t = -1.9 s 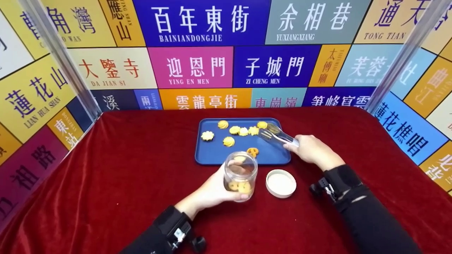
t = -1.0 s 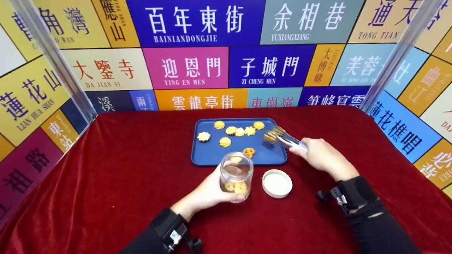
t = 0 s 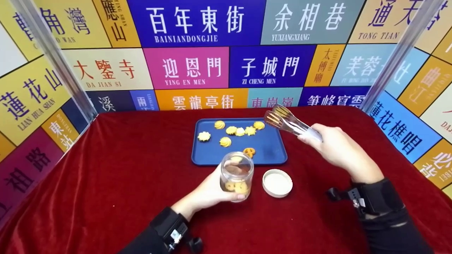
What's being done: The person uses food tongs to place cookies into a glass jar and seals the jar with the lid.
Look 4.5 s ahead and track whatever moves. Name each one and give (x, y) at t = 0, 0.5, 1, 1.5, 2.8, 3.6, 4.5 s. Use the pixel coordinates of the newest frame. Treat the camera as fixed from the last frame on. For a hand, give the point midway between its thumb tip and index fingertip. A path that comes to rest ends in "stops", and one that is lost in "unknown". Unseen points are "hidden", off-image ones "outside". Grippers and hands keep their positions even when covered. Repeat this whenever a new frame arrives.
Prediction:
metal food tongs: (294, 125) (288, 126) (277, 141) (268, 160) (270, 156) (285, 130) (270, 153)
golden swirl cookie: (278, 116) (267, 116) (250, 132) (240, 156) (240, 187) stops
right hand: (307, 135) (302, 136) (293, 150) (287, 167) (286, 163) (297, 139) (283, 158)

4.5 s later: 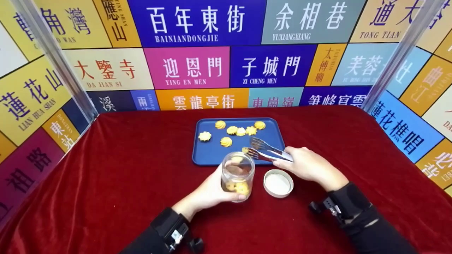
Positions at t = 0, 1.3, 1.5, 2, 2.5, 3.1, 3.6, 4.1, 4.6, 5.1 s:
metal food tongs: (270, 153) (276, 151) (288, 150) (279, 149) (277, 149) (275, 148) (277, 147) (281, 137) (284, 130) (279, 129)
brown pretzel-shaped cookie: (249, 152) (260, 148) (262, 148) (262, 147) (263, 145) (263, 144) (265, 143) (268, 133) (266, 124) (259, 121)
right hand: (284, 158) (290, 158) (301, 157) (292, 158) (290, 158) (287, 157) (290, 156) (295, 148) (297, 141) (296, 140)

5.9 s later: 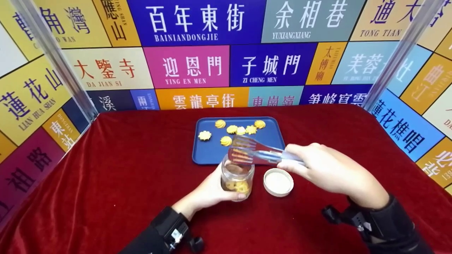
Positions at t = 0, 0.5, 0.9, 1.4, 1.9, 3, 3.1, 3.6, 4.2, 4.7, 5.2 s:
metal food tongs: (267, 155) (266, 160) (266, 160) (266, 158) (278, 130) (255, 152) (255, 152) (258, 153) (273, 145) stops
brown pretzel-shaped cookie: (240, 153) (239, 160) (239, 160) (234, 185) stops
pale flower-shaped cookie: (236, 158) (236, 158) (236, 158) (236, 158) (236, 158) (236, 158) (236, 158) (236, 158) (256, 147) (256, 146) (259, 144)
right hand: (286, 162) (284, 167) (285, 168) (285, 166) (290, 142) (272, 160) (271, 161) (272, 162) (289, 154) stops

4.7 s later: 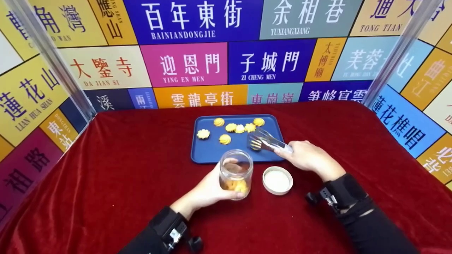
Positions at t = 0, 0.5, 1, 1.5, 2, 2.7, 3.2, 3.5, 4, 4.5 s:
metal food tongs: (271, 143) (271, 145) (277, 134) (282, 128) (278, 130) (268, 147) (264, 156) (265, 156) (265, 153) (275, 130)
pale flower-shaped cookie: (255, 144) (258, 142) (263, 129) (264, 122) (254, 121) (240, 143) (237, 156) (237, 157) (241, 182) (241, 182)
right hand: (286, 152) (286, 154) (292, 144) (297, 137) (295, 141) (285, 155) (283, 164) (283, 164) (283, 162) (291, 142)

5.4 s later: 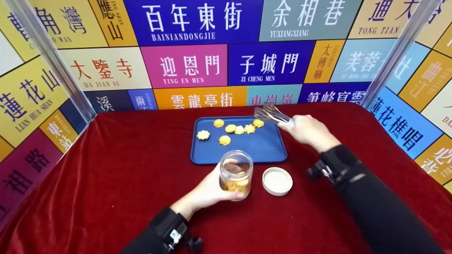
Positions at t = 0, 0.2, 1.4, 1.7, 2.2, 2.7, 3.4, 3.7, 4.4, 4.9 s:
metal food tongs: (276, 117) (274, 118) (269, 124) (273, 127) (281, 139) (280, 137) (281, 124) (279, 121) (269, 136) (264, 154)
golden swirl cookie: (258, 123) (258, 123) (258, 123) (260, 124) (271, 134) (270, 132) (264, 117) (260, 114) (244, 128) (237, 153)
right hand: (289, 126) (287, 126) (280, 130) (284, 133) (292, 146) (294, 145) (295, 133) (293, 132) (287, 146) (282, 162)

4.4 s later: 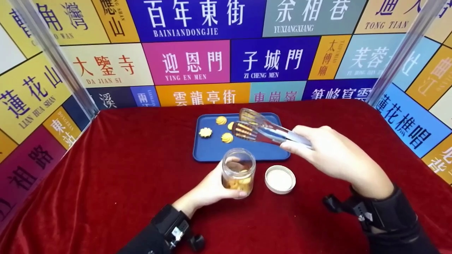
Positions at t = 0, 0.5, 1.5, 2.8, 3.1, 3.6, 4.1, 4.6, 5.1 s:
metal food tongs: (272, 133) (267, 152) (268, 150) (265, 139) (258, 144) (244, 139) (239, 138) (258, 145) (263, 142)
golden swirl cookie: (246, 126) (240, 151) (233, 181) hidden hidden hidden hidden hidden hidden
golden swirl cookie: (227, 138) (227, 138) (227, 138) (227, 138) (227, 138) (227, 138) (228, 136) (247, 141) (253, 140)
right hand: (290, 144) (285, 160) (287, 158) (280, 147) (273, 151) (261, 145) (255, 142) (273, 152) (281, 150)

